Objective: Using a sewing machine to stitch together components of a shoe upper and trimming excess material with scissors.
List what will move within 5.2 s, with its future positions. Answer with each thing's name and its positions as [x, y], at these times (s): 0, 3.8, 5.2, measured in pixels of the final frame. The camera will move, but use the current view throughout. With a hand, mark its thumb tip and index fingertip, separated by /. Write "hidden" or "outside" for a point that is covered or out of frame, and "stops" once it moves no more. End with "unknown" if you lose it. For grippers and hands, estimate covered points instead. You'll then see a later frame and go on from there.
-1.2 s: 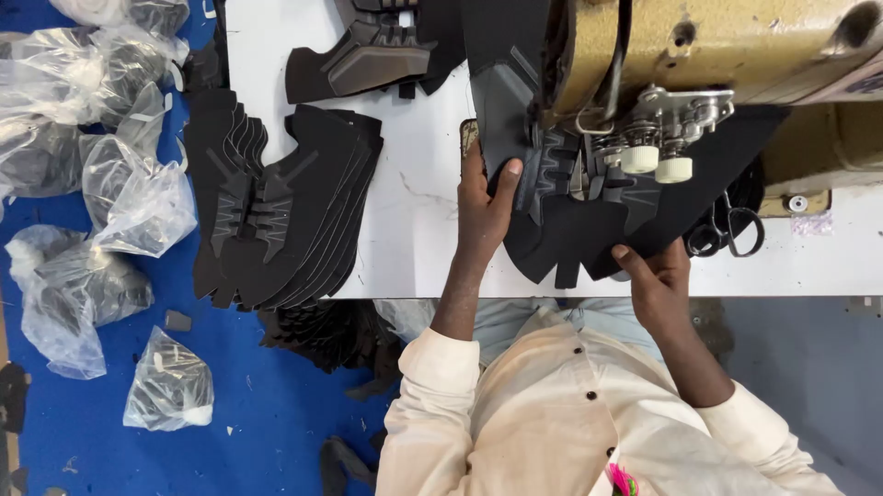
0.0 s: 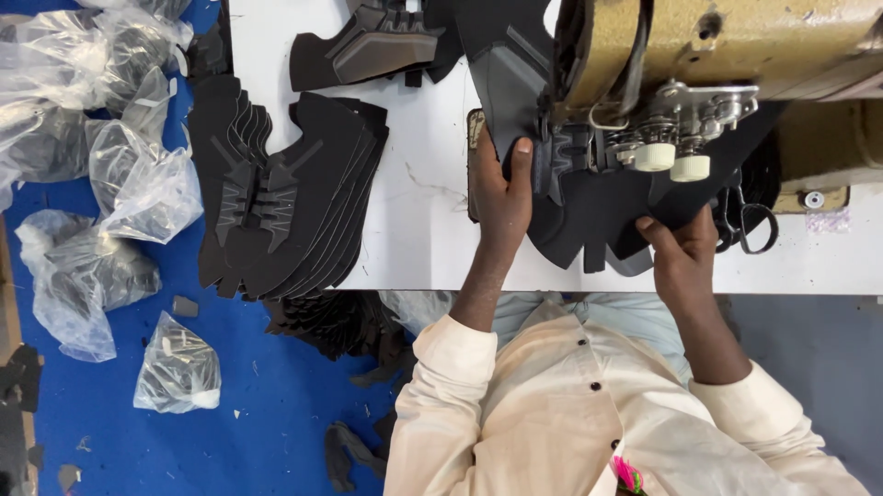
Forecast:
black shoe upper with grey side panels: [586, 158] [600, 144] [565, 162]
left hand: [525, 147]/[488, 122] [481, 228]/[456, 204] [540, 132]/[544, 136]
right hand: [645, 222]/[663, 193] outside/[882, 197] [614, 141]/[605, 120]

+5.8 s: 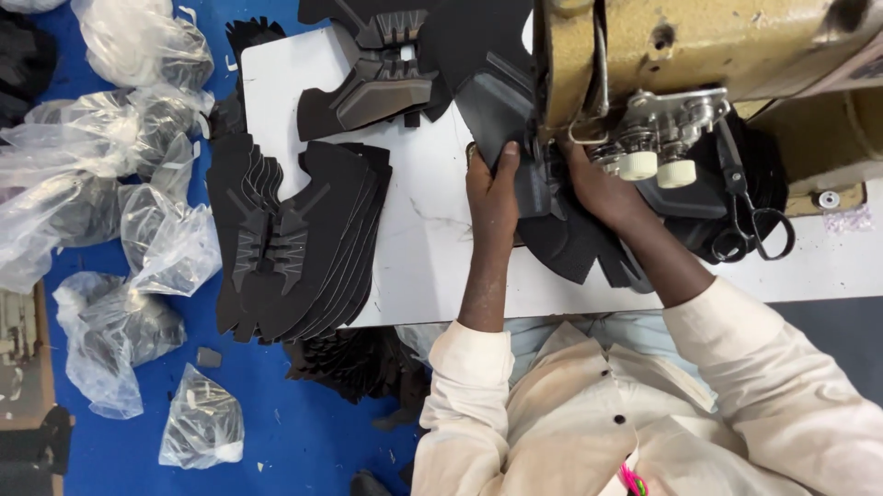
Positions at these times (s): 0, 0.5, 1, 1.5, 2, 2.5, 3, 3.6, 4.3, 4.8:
black shoe upper with grey side panels: [555, 179] [554, 181] [567, 180] [573, 175] [570, 173] [576, 173] [570, 174] [568, 179] [569, 176] [568, 190]
left hand: [511, 145]/[512, 140] [519, 143]/[517, 136] [522, 145]/[519, 137] [525, 142]/[522, 138] [521, 141]/[521, 140] [520, 142]/[519, 141] [516, 136]/[523, 143] [512, 133]/[505, 113] [533, 180]/[516, 133] [537, 174]/[509, 126]
right hand: [565, 146]/[562, 137] [572, 152]/[564, 136] [730, 330]/[716, 327] [688, 255]/[692, 256] [651, 333]/[658, 303] [630, 249]/[628, 225] [620, 240]/[625, 218] [620, 229]/[623, 207] [623, 224]/[625, 210] [621, 220]/[623, 203]

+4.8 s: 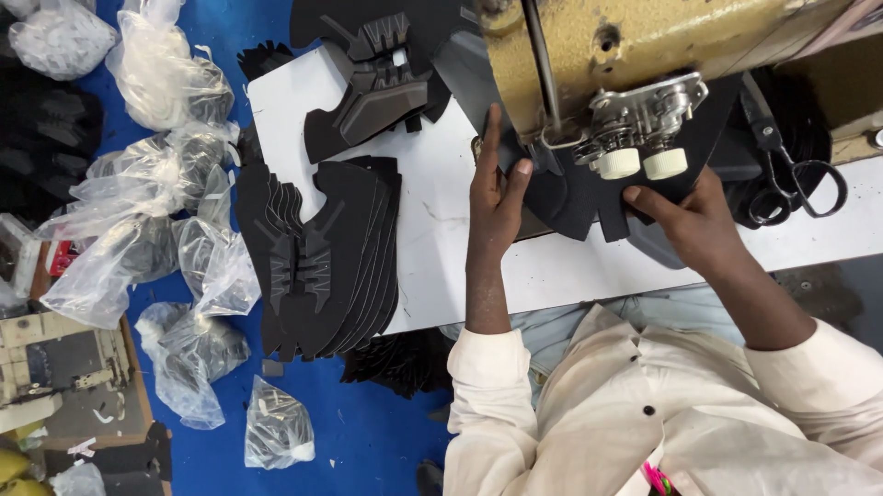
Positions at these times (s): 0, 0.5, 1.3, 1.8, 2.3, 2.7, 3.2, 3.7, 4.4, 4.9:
black shoe upper with grey side panels: [566, 172] [560, 171] [496, 191] [496, 190] [512, 178] [505, 183] [515, 179] stops
black-handled scissors: [771, 145] [771, 145] [761, 164] [794, 148] [777, 203] [593, 281] [581, 275] [581, 265] [583, 268] [577, 271]
left hand: [528, 161]/[493, 114] [504, 150]/[490, 120] [615, 263]/[559, 215] [511, 255]/[476, 239] [498, 215]/[494, 213] [497, 234]/[487, 219] [505, 222]/[500, 215] [512, 228]/[496, 213] [506, 225]/[505, 224] [492, 225]/[494, 224]
right hand: [629, 195]/[629, 176] [632, 172]/[634, 145] [738, 208]/[740, 191] [794, 204]/[808, 154] [756, 269]/[770, 237] [623, 336]/[587, 310] [597, 313]/[573, 298] [611, 296]/[576, 289] [607, 295]/[572, 293] [601, 301]/[569, 296]

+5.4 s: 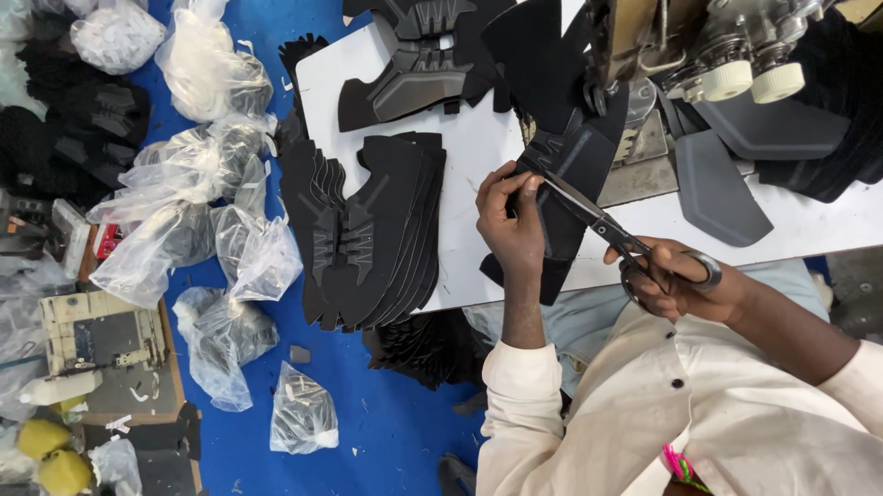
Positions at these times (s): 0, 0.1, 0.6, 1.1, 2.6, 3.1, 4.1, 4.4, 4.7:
black shoe upper with grey side panels: [566, 131] [566, 132] [564, 135] [563, 137] [568, 134] [534, 145] stops
black-handled scissors: [617, 237] [615, 237] [614, 240] [614, 242] [677, 241] [680, 293] [604, 284] [599, 280] [672, 305]
left hand: [534, 179]/[531, 179] [535, 181]/[533, 181] [530, 184]/[529, 184] [527, 188]/[528, 187] [620, 226]/[579, 200] [587, 280]/[576, 284] [551, 298]/[538, 301] [555, 301]/[542, 308] [629, 327]/[621, 310]
right hand: [662, 250]/[609, 263] [656, 248]/[608, 263] [655, 260]/[605, 268] [665, 251]/[610, 269] [705, 290]/[666, 271] [728, 341]/[677, 312] [683, 304]/[633, 304] [670, 288]/[629, 297] [706, 346]/[678, 315]

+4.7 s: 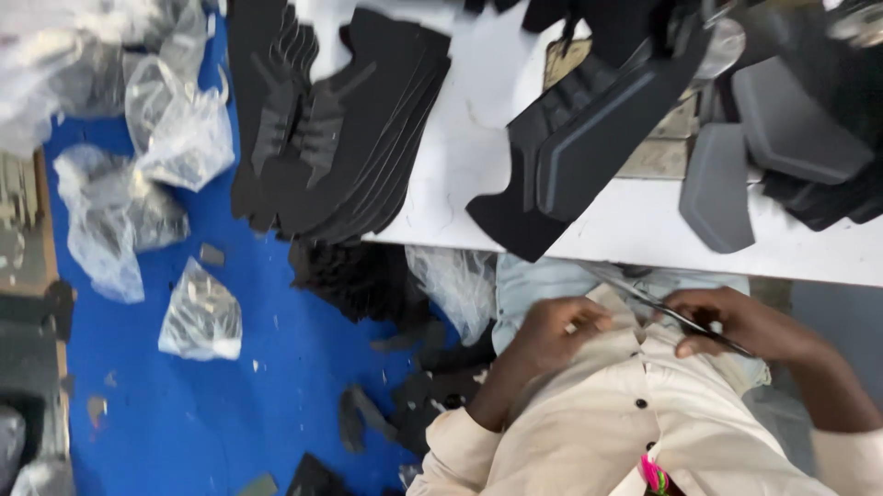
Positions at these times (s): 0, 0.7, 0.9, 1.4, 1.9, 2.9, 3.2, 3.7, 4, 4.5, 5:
black shoe upper with grey side panels: [600, 96] outside outside outside [597, 28] stops
black-handled scissors: [669, 313] [744, 225] [744, 229] [779, 223] outside [822, 166] [798, 185] stops
black shoe upper with grey lace trim: [304, 121] [304, 121] [304, 121] [304, 121] [304, 121] [420, 154] [552, 224] [589, 252] [587, 270] [574, 267] [611, 245]
grey angular overlay panel: [797, 127] [797, 127] [797, 127] [797, 127] [797, 127] [797, 127] [762, 85] [673, 232] [560, 222] [546, 224] [570, 236]
left hand: [609, 325]/[603, 306] [627, 26]/outside [602, 51]/[589, 14] [595, 60]/[571, 29] [560, 136]/[556, 106] [515, 246]/[467, 193] [551, 252]/[524, 217] [534, 248]/[490, 214] [526, 250]/[531, 237] [540, 263]/[531, 236] [556, 278]/[555, 249]
right hand: [677, 358]/[655, 323] [710, 271]/[735, 239] [708, 273]/[732, 241] [741, 271]/[764, 235] [845, 185]/outside [865, 124]/[868, 107] [753, 141]/[766, 128] [695, 240]/[703, 227] [575, 232]/[572, 210] [569, 220]/[571, 192] [619, 241]/[618, 211]

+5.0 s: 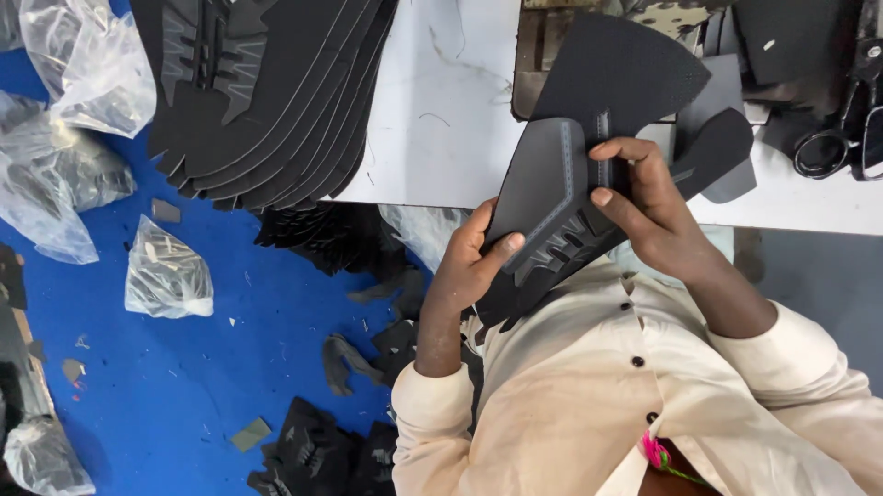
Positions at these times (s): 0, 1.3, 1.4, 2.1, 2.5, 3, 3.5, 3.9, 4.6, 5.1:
black shoe upper with grey lace trim: [593, 207] [583, 207] [586, 209] [593, 210] [591, 195] [600, 194] [617, 244] [640, 209] [558, 54] [574, 38]
grey angular overlay panel: [541, 186] [529, 176] [531, 176] [533, 182] [540, 182] [551, 188] [646, 219] [699, 174] outside outside
left hand: [522, 237]/[522, 200] [521, 235]/[506, 196] [519, 235]/[506, 196] [518, 238]/[507, 200] [529, 171]/[513, 165] [526, 179]/[514, 177] [592, 207]/[581, 191] [628, 175]/[662, 124] outside outside
right hand: [598, 194]/[601, 157] [603, 164]/[593, 158] [606, 162]/[599, 144] [581, 194]/[609, 127] [578, 197]/[587, 169] [574, 210]/[606, 147] [648, 202]/[647, 172] [693, 161]/[691, 120] [715, 46]/outside [701, 84]/outside

